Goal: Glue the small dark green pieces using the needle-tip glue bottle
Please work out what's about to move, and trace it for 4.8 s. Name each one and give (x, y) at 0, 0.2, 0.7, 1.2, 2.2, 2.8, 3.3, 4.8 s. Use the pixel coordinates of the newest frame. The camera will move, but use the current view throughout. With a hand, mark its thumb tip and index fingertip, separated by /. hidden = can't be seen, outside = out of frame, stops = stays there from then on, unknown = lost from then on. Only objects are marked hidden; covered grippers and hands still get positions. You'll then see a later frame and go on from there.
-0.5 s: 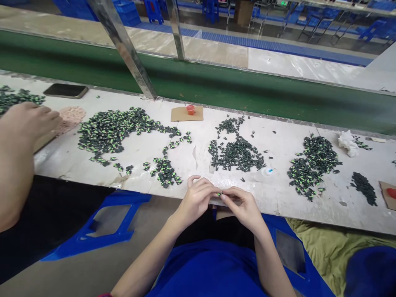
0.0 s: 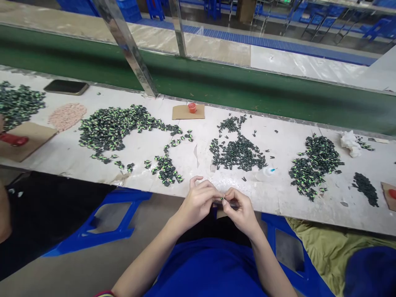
needle-tip glue bottle: (269, 172) (269, 172) (269, 172) (266, 171) (244, 184) (242, 184) (243, 185) (219, 177)
small two-tone green piece: hidden hidden (177, 175) (192, 178) (219, 185) (219, 184) (219, 184) (209, 183)
left hand: (212, 192)/(222, 199) (215, 195)/(225, 201) (180, 174)/(185, 172) (180, 177)/(189, 179) (215, 185)/(217, 185) (216, 184)/(217, 185) (215, 184)/(217, 185) (205, 183)/(209, 183)
right hand: (222, 201)/(228, 206) (222, 201)/(227, 207) (302, 184)/(299, 182) (258, 175)/(264, 169) (241, 179)/(241, 187) (240, 179)/(239, 186) (242, 179)/(241, 186) (212, 181)/(224, 174)

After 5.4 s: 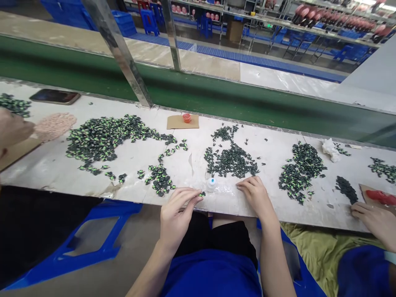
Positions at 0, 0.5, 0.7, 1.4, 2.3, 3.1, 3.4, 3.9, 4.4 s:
needle-tip glue bottle: (212, 183) (212, 183) (212, 183) (212, 183) (212, 183) (237, 185) (243, 189) (232, 188) (232, 188)
small two-tone green piece: (202, 194) (216, 195) (216, 197) (218, 202) hidden hidden hidden hidden hidden
small two-tone green piece: hidden hidden hidden hidden (171, 184) (208, 194) (208, 191) stops
left hand: (199, 196)/(204, 194) (211, 197)/(218, 195) (209, 196)/(218, 196) (210, 197)/(218, 201) (168, 184)/(174, 182) (208, 192)/(209, 194) (207, 192)/(208, 189) stops
right hand: (238, 184)/(233, 186) (221, 197)/(216, 193) (220, 199)/(216, 196) (219, 204)/(218, 207) (276, 181)/(282, 178) (231, 191)/(236, 186) (242, 185)/(239, 190) (230, 184)/(231, 190) (229, 183)/(230, 190)

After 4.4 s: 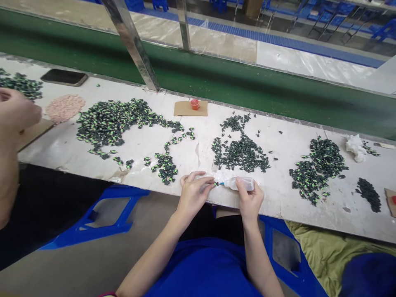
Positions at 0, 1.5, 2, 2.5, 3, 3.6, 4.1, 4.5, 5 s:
needle-tip glue bottle: (241, 184) (254, 184) (223, 178) stops
small two-tone green piece: (216, 183) (217, 183) (201, 179) (203, 179) (218, 184) (221, 190) (223, 196) (225, 194) (255, 187)
small dark green piece: hidden hidden hidden hidden (225, 187) (223, 190) (225, 195) (226, 194) (256, 187)
left hand: (212, 184)/(215, 182) (212, 184)/(215, 181) (198, 179)/(201, 180) (198, 181)/(202, 180) (214, 186)/(221, 183) (216, 189)/(224, 190) (217, 192)/(226, 195) (222, 196)/(228, 193) (198, 176)/(197, 160)
right hand: (238, 178)/(238, 185) (255, 181)/(253, 183) (221, 181)/(230, 165) (234, 161)/(230, 167) (229, 191)/(223, 184) (226, 193)/(221, 192) (228, 197)/(226, 203) (228, 198)/(228, 202) (258, 191)/(257, 192)

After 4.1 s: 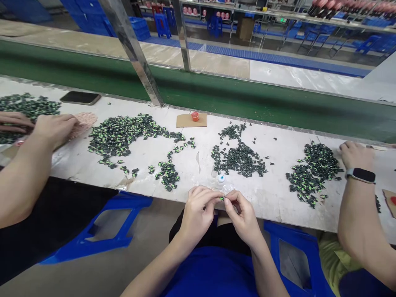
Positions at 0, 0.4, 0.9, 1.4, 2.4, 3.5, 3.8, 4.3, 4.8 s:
needle-tip glue bottle: (222, 179) (222, 179) (222, 179) (222, 179) (245, 184) (237, 184) (237, 183) (238, 184) (242, 185)
small two-tone green piece: (222, 199) (224, 197) (252, 190) hidden hidden hidden hidden hidden hidden
small dark green piece: (223, 198) (225, 197) (253, 190) hidden hidden hidden hidden hidden hidden
left hand: (216, 195)/(225, 198) (221, 199)/(226, 196) (198, 181)/(197, 166) (173, 148)/(177, 146) (212, 186)/(216, 183) (214, 188)/(215, 184) stops
right hand: (226, 200)/(225, 206) (226, 201)/(227, 205) (254, 193)/(254, 194) (229, 187)/(243, 167) (241, 187)/(243, 185) (236, 180)/(236, 188) (236, 180)/(236, 188) (235, 181)/(236, 189) (241, 181)/(240, 188)

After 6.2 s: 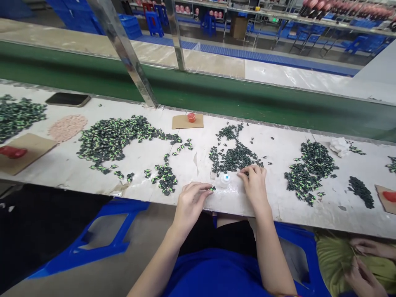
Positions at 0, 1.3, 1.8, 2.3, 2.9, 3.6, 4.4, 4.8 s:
small two-tone green piece: (213, 188) (222, 191) (223, 192) (223, 196) (223, 199) (227, 201) (239, 199) hidden
small dark green piece: hidden (234, 181) (225, 192) (224, 196) (225, 199) (229, 201) (240, 198) hidden
left hand: (209, 190)/(212, 189) (219, 193)/(223, 190) (219, 193)/(224, 192) (218, 195)/(224, 197) (220, 201)/(222, 199) (223, 203)/(227, 203) (226, 211)/(228, 193) (166, 171)/(166, 169)
right hand: (240, 169)/(240, 174) (238, 184)/(231, 181) (226, 194)/(222, 192) (226, 200)/(223, 199) (228, 201)/(222, 197) (231, 206)/(223, 201) (245, 203)/(241, 203) (255, 184)/(264, 165)

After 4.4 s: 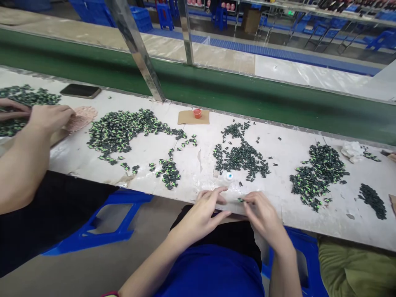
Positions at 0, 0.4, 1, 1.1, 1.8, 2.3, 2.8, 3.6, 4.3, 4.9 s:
needle-tip glue bottle: (228, 177) (228, 177) (241, 180) (244, 181) (256, 190) (246, 190) (245, 190) (245, 189) (278, 186) (278, 179)
left hand: (227, 210)/(230, 192) (170, 166)/(170, 164) (202, 170)/(203, 169) (200, 165)/(200, 165) (218, 189)/(221, 187) (218, 189)/(222, 184) (218, 189)/(221, 184) (217, 189)/(221, 183) (219, 190)/(221, 186) (216, 184)/(220, 185)
right hand: (247, 204)/(243, 203) (259, 185)/(269, 167) (233, 184)/(239, 179) (238, 186)/(243, 180) (254, 183)/(253, 187) (242, 184)/(244, 194) (241, 183)/(243, 193) (241, 183)/(243, 193) (270, 184)/(289, 188) (241, 181)/(240, 184)

